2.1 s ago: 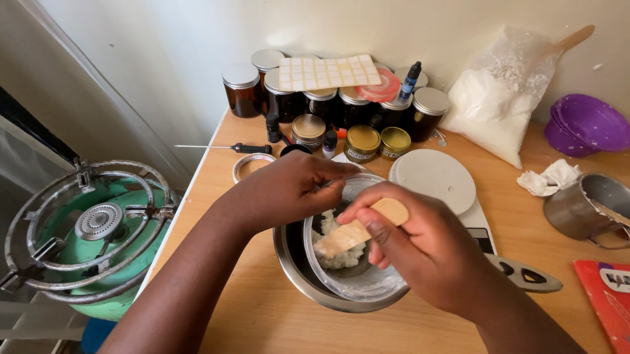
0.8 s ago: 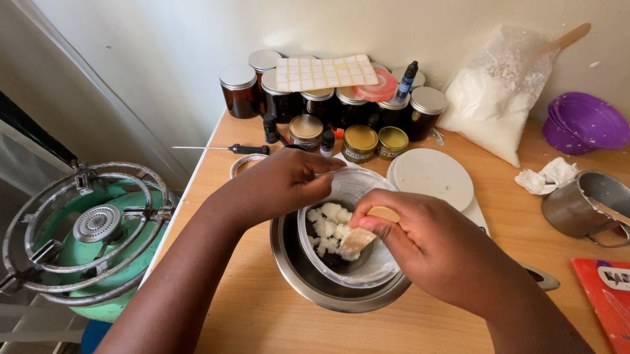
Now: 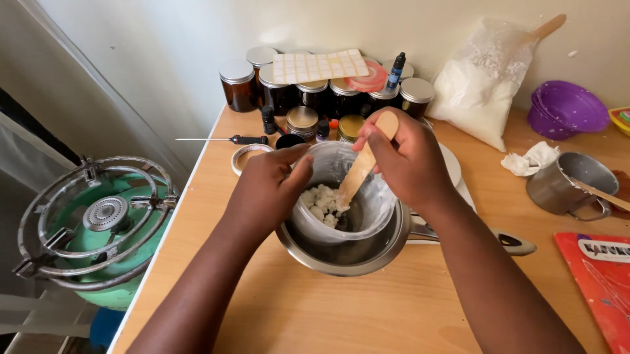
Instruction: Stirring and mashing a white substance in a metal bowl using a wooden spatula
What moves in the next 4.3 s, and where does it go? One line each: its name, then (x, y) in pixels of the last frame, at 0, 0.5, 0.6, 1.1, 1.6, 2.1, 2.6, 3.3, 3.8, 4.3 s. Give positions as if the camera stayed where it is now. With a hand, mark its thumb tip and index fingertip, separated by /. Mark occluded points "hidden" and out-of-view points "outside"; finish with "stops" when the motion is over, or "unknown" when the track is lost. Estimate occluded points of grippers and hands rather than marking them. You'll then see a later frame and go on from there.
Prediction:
flat wooden spatula: (366, 159) (380, 179) (382, 177) (382, 174) (379, 177) (380, 186) (381, 185) (374, 174) (378, 188) (372, 197)
clear plastic jug of white wax: (341, 193) (341, 200) (344, 200) (345, 197) (346, 198) (341, 197) (343, 197) (345, 199) (344, 204) (345, 205)
left hand: (315, 156)/(319, 144) (306, 165)/(317, 152) (301, 170)/(311, 157) (300, 175)/(306, 147) (299, 171)/(313, 148) (301, 173)/(311, 151) (298, 173)/(311, 150) (302, 176)/(312, 154) (302, 180)/(316, 156) (303, 182)/(317, 159)
right hand: (369, 128)/(361, 134) (395, 149)/(385, 154) (395, 149)/(385, 154) (393, 142)/(383, 148) (387, 143)/(378, 149) (387, 159)/(376, 164) (391, 161)/(380, 160) (389, 176)/(373, 173) (385, 176)/(370, 180) (378, 186)/(363, 190)

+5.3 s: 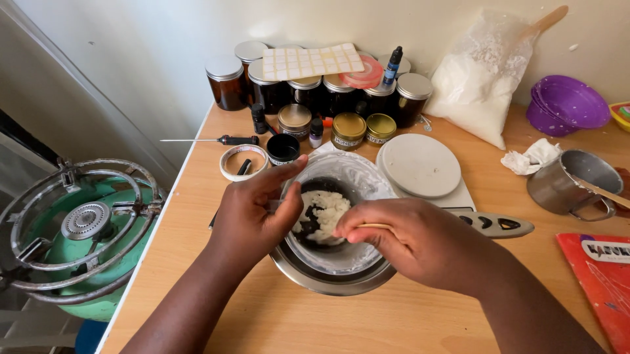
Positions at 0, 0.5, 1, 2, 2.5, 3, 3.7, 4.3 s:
flat wooden spatula: (366, 227) (360, 193) (362, 203) (376, 212) (348, 206) (347, 216) (350, 223) (347, 200)
right hand: (358, 231)/(344, 236) (376, 184)/(356, 183) (367, 186)/(350, 200) (374, 202)/(365, 215) (348, 213)/(333, 209) (351, 209)/(339, 210) (365, 224)/(340, 226) (364, 194)/(345, 194)

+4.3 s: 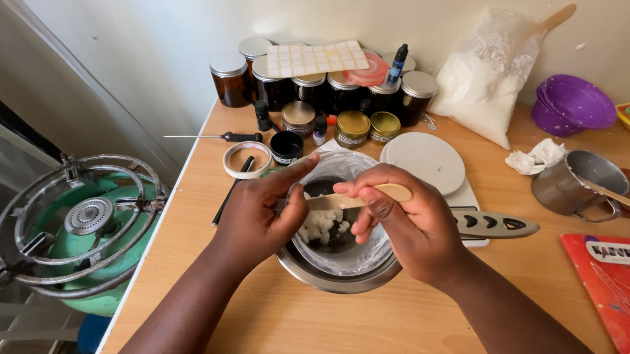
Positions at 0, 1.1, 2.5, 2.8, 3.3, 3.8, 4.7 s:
flat wooden spatula: (352, 199) (373, 192) (354, 211) (355, 204) (367, 226) (385, 173) (395, 193)
right hand: (370, 193)/(351, 192) (387, 198)/(362, 185) (358, 225)/(344, 220) (371, 186)/(352, 197) (383, 226)/(363, 235) (400, 156)/(382, 146) (428, 209)/(401, 183)

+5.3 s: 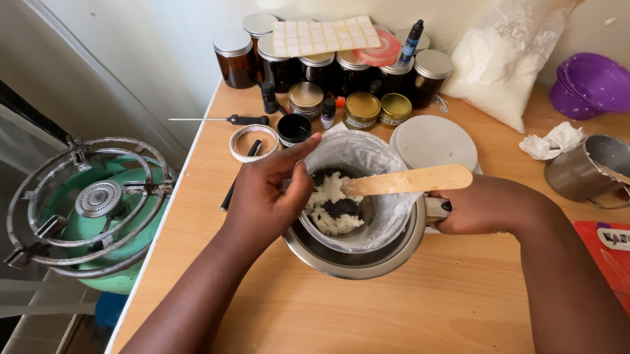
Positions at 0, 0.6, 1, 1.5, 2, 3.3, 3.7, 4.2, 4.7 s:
flat wooden spatula: (407, 181) (407, 181) (407, 181) (407, 181) (407, 181) (371, 188) (389, 209) (379, 184) (386, 174)
right hand: (438, 226)/(424, 214) (437, 227)/(443, 226) (439, 227)/(411, 206) (434, 223)/(418, 217) (427, 209)/(408, 155) (385, 178)/(364, 180) (402, 212)/(373, 214) (395, 172)/(369, 176) (397, 181)/(379, 166)

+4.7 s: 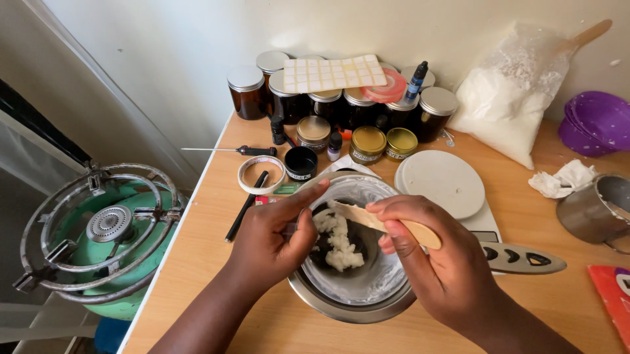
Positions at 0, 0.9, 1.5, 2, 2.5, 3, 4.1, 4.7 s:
flat wooden spatula: (386, 223) (387, 247) (426, 194) (487, 170) (508, 169) (504, 199) (506, 164) (503, 211)
left hand: (307, 215)/(328, 185) (304, 212)/(326, 181) (313, 222)/(333, 189) (309, 230)/(333, 188) (307, 227)/(331, 186) (305, 223)/(329, 185) (305, 232)/(332, 185) (304, 226)/(324, 181)
right hand: (397, 231)/(379, 214) (388, 249)/(373, 240) (459, 165)/(446, 165) (528, 135)/(516, 142) (587, 123)/(565, 133) (556, 187)/(530, 161) (583, 137)/(568, 130) (567, 185)/(544, 184)

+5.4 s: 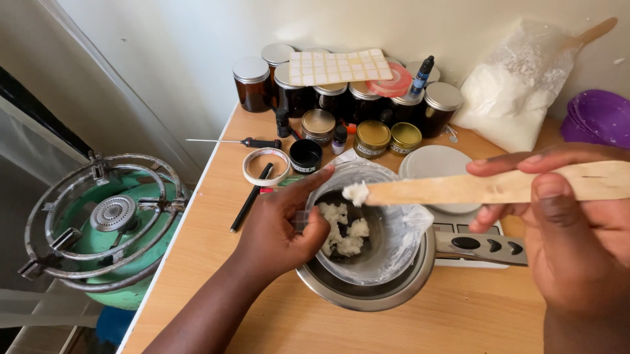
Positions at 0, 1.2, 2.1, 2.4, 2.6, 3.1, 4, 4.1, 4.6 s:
flat wooden spatula: (497, 188) (403, 224) (402, 235) (388, 221) (379, 231) (409, 217) (427, 211) (412, 219) (378, 231)
clear plastic jug of white wax: (365, 223) (366, 229) (368, 233) (369, 235) (369, 235) (365, 229) stops
left hand: (316, 215)/(334, 173) (313, 219)/(340, 176) (316, 222)/(343, 175) (318, 224)/(345, 179) (318, 222)/(344, 178) (314, 218)/(340, 173) stops
right hand: (553, 186)/(529, 168) (412, 235)/(402, 231) (409, 236)/(390, 224) (411, 214)/(405, 212) (384, 227)/(377, 214) (418, 216)/(395, 208) (451, 199)/(431, 202) (423, 206)/(401, 207) (405, 243)/(367, 235)

